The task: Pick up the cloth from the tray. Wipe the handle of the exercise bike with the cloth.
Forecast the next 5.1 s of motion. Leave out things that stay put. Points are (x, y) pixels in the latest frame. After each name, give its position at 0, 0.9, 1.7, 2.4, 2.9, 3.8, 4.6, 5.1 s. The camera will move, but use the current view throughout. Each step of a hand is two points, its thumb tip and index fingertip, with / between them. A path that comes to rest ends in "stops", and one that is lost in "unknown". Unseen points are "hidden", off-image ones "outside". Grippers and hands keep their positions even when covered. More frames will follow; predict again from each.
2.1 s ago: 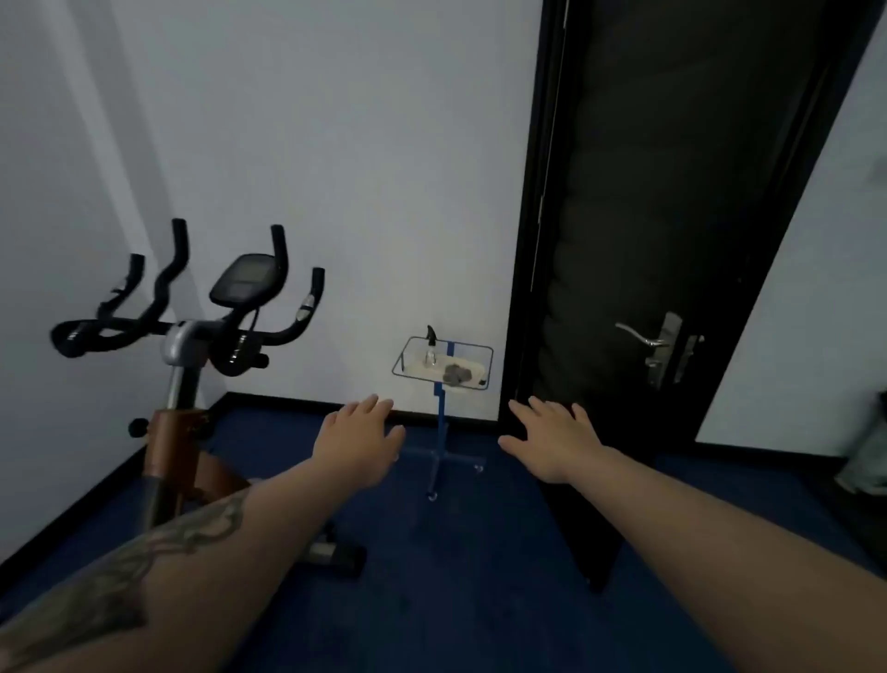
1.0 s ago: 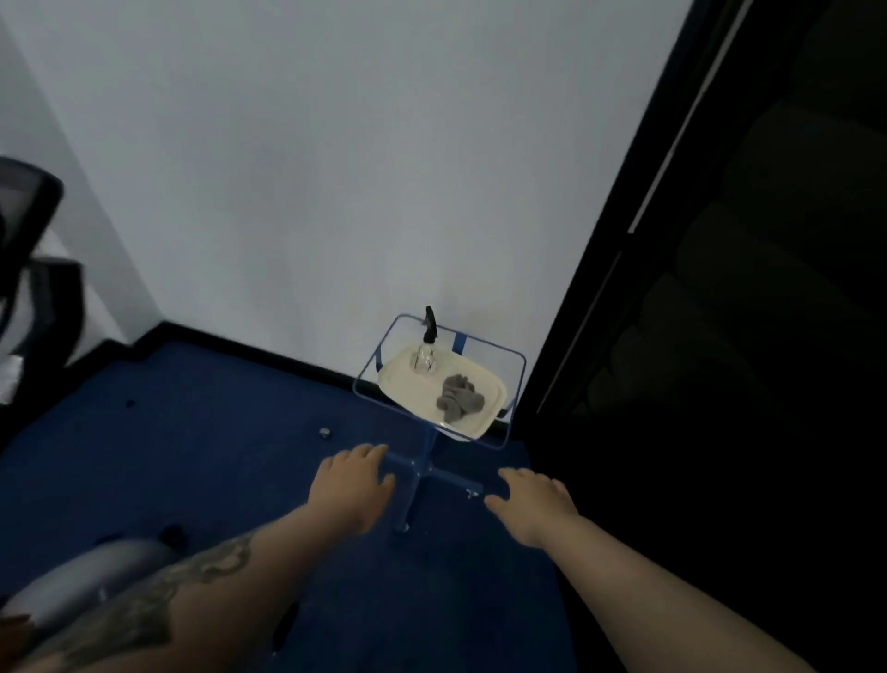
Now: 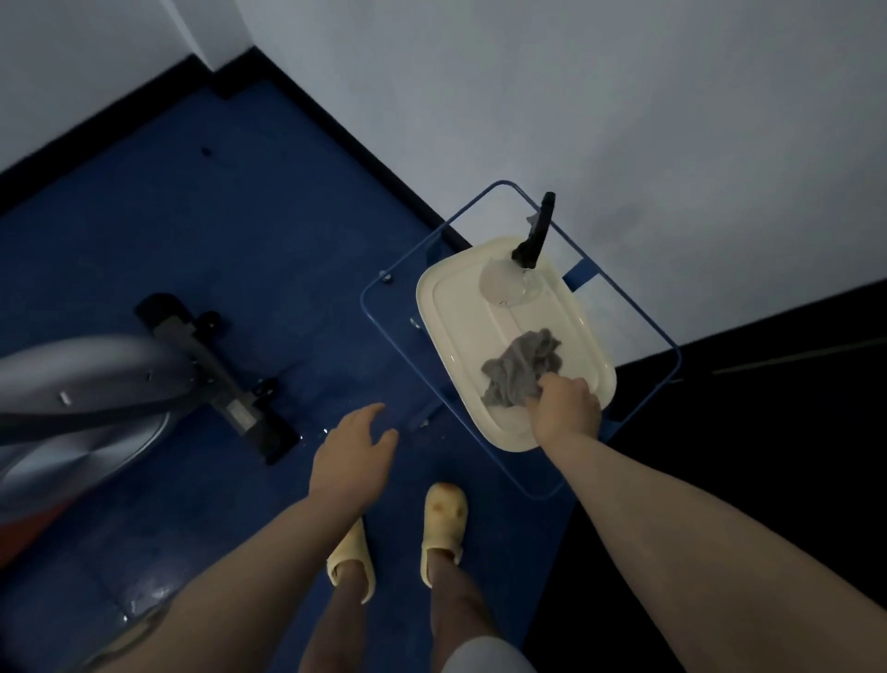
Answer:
grey cloth: (521, 368) outside outside outside outside outside outside hidden
left hand: (390, 424)/(379, 398) outside outside unknown
right hand: (533, 391)/(540, 393) outside outside outside outside outside outside unknown

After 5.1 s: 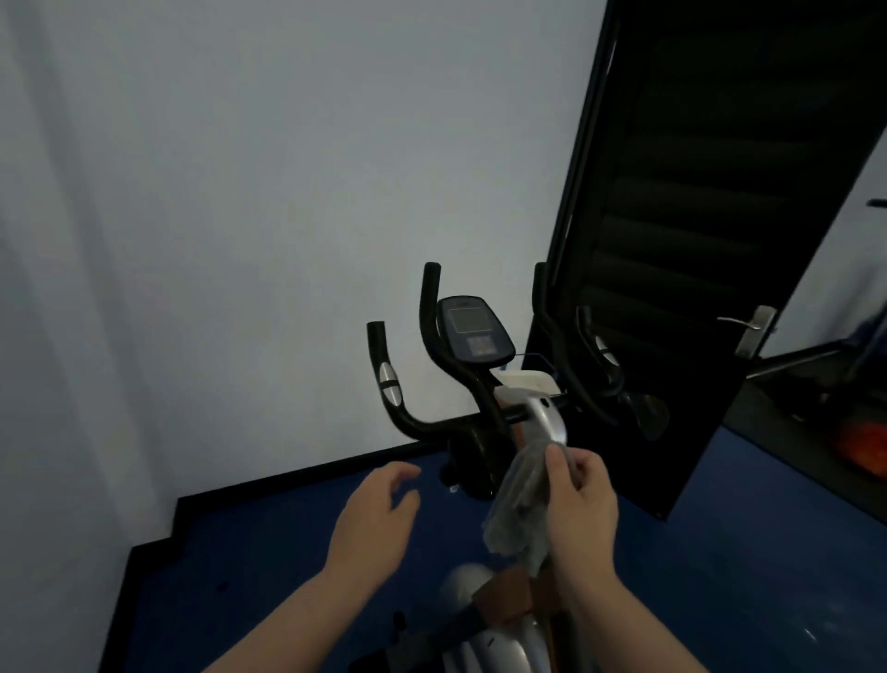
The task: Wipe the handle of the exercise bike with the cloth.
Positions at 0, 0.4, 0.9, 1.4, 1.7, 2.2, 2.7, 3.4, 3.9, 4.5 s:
grey cloth: (521, 506) (455, 428) (456, 446) (477, 418) (467, 443) (471, 443) (497, 453) (467, 449) (478, 434) (470, 377)
left hand: (412, 492)/(422, 467) (435, 441)/(450, 430) (429, 438)/(451, 437) (454, 431)/(462, 429) (450, 430)/(455, 438) (445, 431)/(456, 437) (444, 432)/(457, 436) (441, 429)/(459, 429) (462, 411)/(475, 406) (454, 395)/(458, 393)
right hand: (554, 445)/(549, 458) (456, 440)/(449, 430) (458, 447)/(450, 440) (470, 380)/(460, 373) (469, 429)/(464, 420) (489, 416)/(488, 412) (505, 446)/(500, 453) (472, 449)/(472, 457) (486, 412)/(479, 424) (468, 378)/(475, 382)

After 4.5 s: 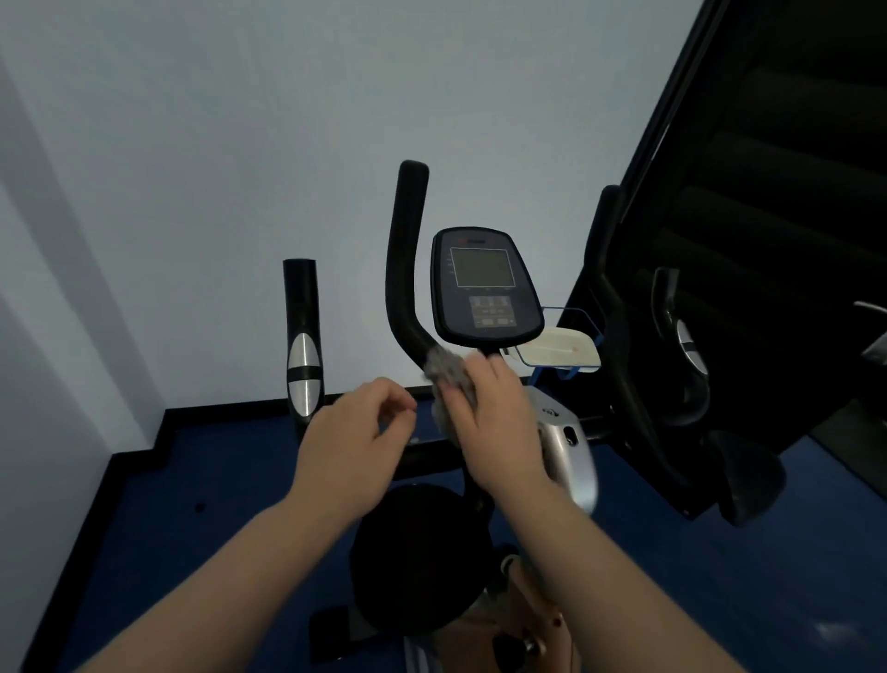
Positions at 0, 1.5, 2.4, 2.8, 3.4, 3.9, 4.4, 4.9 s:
grey cloth: (448, 377) (512, 433) (468, 392) (480, 458) (424, 363) (403, 353) (381, 313) (378, 300)
left hand: (411, 410)/(419, 406) (416, 428)/(427, 441) (416, 423)/(422, 436) (412, 424)/(424, 436) (326, 273)/(341, 260) (334, 271)/(346, 271) (336, 269)/(343, 275) (337, 270)/(346, 278)
right hand: (443, 381)/(455, 388) (504, 419)/(496, 419) (452, 397)/(481, 355) (466, 457)/(469, 448) (426, 343)/(424, 337) (398, 352)/(398, 341) (387, 258)/(401, 241) (393, 286)/(392, 269)

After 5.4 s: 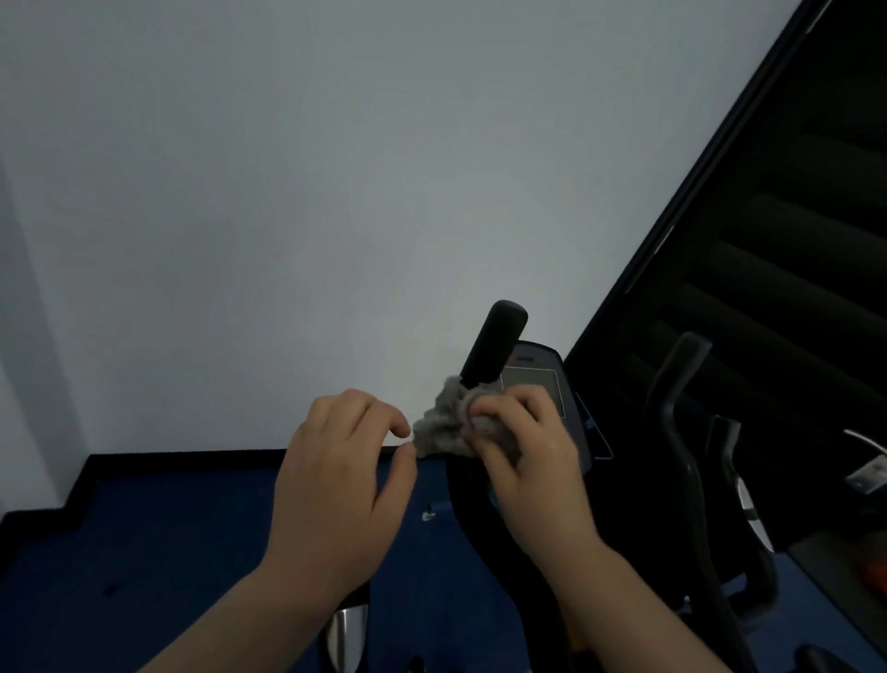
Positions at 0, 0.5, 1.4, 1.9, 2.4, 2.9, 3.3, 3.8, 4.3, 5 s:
grey cloth: (456, 419) (536, 336) (493, 403) (467, 351) (445, 493) (492, 487) (490, 518) (519, 603) outside (603, 653)
left hand: (405, 440)/(407, 441) (407, 436)/(407, 440) (400, 433)/(399, 435) (400, 434)/(401, 436) (397, 435)/(397, 434) (396, 433)/(398, 433) (395, 432)/(397, 432) (393, 436)/(395, 432) outside/(589, 608) outside/(589, 614)
right hand: (473, 432)/(468, 417) (540, 313)/(542, 282) (473, 409)/(466, 411) (476, 384)/(468, 369) (476, 499)/(450, 472) (508, 480)/(504, 452) (511, 514)/(499, 491) (554, 628)/(547, 596) outside (594, 664)/(579, 649)

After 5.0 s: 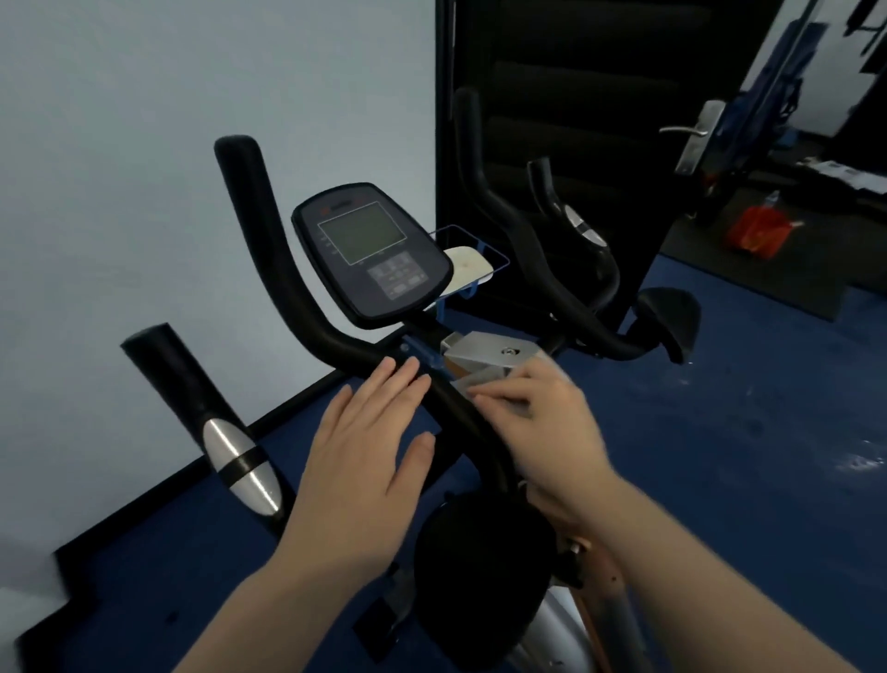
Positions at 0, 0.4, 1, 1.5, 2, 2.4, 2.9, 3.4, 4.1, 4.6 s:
grey cloth: (480, 382) (404, 444) (328, 482) (352, 467) (385, 500) (354, 540) (271, 487) (193, 342) (304, 465) (384, 475)
left hand: (432, 420)/(438, 359) (222, 376)/(253, 342) (159, 394)/(190, 331) (177, 385)/(197, 337) (188, 381)/(200, 333) (195, 377)/(202, 335) (184, 362)/(211, 346) (103, 350)/(183, 304) (244, 394)/(276, 373) (254, 389)/(216, 424)
right hand: (476, 392)/(464, 390) (394, 496)/(384, 489) (337, 484)/(339, 461) (382, 387)/(393, 380) (392, 440)/(386, 409) (330, 485)/(359, 498) (291, 513)/(281, 503) (193, 405)/(225, 351) (330, 442)/(330, 474) (350, 471)/(437, 464)

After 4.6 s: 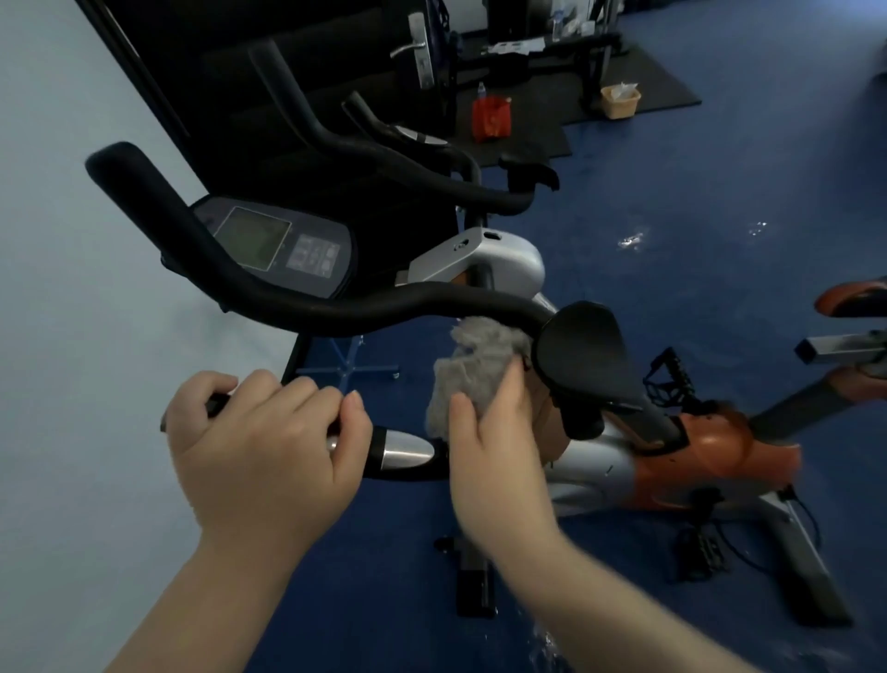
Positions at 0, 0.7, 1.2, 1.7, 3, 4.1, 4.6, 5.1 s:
grey cloth: (473, 372) (468, 404) (474, 385) (475, 347) (348, 451) (228, 399) (263, 425) (421, 460)
left hand: (328, 377)/(311, 442) (328, 377)/(311, 438) (327, 378)/(312, 439) (328, 378)/(312, 438) (183, 395)/(210, 338) (110, 425)/(186, 341) (182, 366)/(249, 330) (262, 357)/(288, 341)
right hand: (448, 389)/(500, 334) (501, 365)/(469, 387) (470, 373)/(471, 371) (444, 381)/(465, 328) (335, 437)/(332, 398) (241, 426)/(227, 388) (297, 467)/(267, 391) (443, 442)/(437, 415)

